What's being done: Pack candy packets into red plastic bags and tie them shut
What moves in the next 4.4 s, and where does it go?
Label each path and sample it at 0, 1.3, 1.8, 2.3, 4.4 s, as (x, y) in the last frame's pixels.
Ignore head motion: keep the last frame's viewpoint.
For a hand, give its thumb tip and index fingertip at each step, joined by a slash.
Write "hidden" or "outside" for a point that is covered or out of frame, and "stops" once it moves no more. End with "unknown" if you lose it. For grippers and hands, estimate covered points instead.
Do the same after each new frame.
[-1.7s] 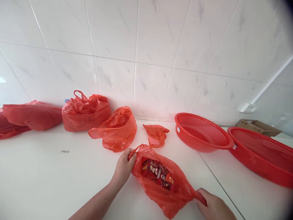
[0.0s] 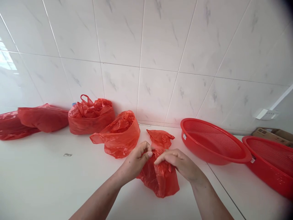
red plastic bag of candy: (159, 175) (156, 169) (102, 171) (39, 174) (39, 174)
red plastic bag: (161, 139) (161, 139) (159, 139) (159, 140) (145, 178)
left hand: (151, 151)/(149, 157) (139, 185)/(146, 165) unknown
right hand: (164, 157)/(156, 164) (171, 145)/(170, 141) (163, 154)/(161, 143) (158, 154)/(156, 142) (155, 181)/(150, 164)

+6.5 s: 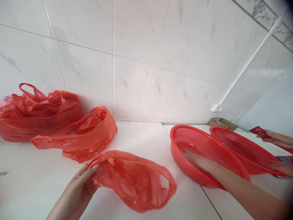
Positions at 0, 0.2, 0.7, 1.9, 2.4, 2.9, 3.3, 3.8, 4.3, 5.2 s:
red plastic bag: (133, 180) (128, 169) (128, 170) (128, 172) (129, 172) (128, 173) (125, 173) (131, 171) (131, 171) (128, 171)
handful of red candy packets: hidden hidden (185, 143) (121, 168) (121, 168) (121, 168) (121, 168) (121, 168) (121, 168) hidden
handful of dark red candy packets: hidden hidden hidden hidden hidden hidden (133, 168) (123, 188) stops
left hand: (102, 164)/(106, 159) (97, 165)/(97, 156) (97, 167)/(99, 159) (101, 168)/(102, 157) (101, 169)/(103, 157) (101, 170)/(102, 158) (101, 171)/(102, 159) (103, 170)/(103, 161) (103, 170)/(104, 161) (101, 173)/(101, 162)

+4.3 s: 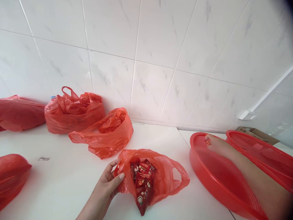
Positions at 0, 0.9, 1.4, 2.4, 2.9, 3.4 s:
red plastic bag: (151, 176) (149, 176) (144, 182) (145, 163) (143, 184) (146, 173)
handful of dark red candy packets: (143, 193) (143, 194) (144, 175) hidden hidden hidden
left hand: (126, 170)/(124, 161) (124, 173)/(123, 161) (119, 169)/(117, 157) (116, 126)/(115, 124) (152, 149)/(155, 140) (141, 145)/(143, 148)

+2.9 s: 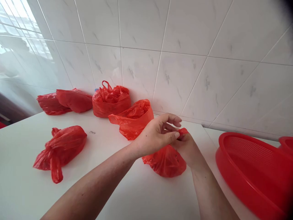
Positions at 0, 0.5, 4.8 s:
red plastic bag: (166, 160) (167, 156) (77, 119)
red plastic bag holding spare bags: (135, 119) (135, 119) (142, 111)
left hand: (176, 133)/(180, 125) (164, 131)/(165, 134) unknown
right hand: (166, 135)/(165, 132) (180, 130)/(167, 133) (144, 124)/(148, 114)

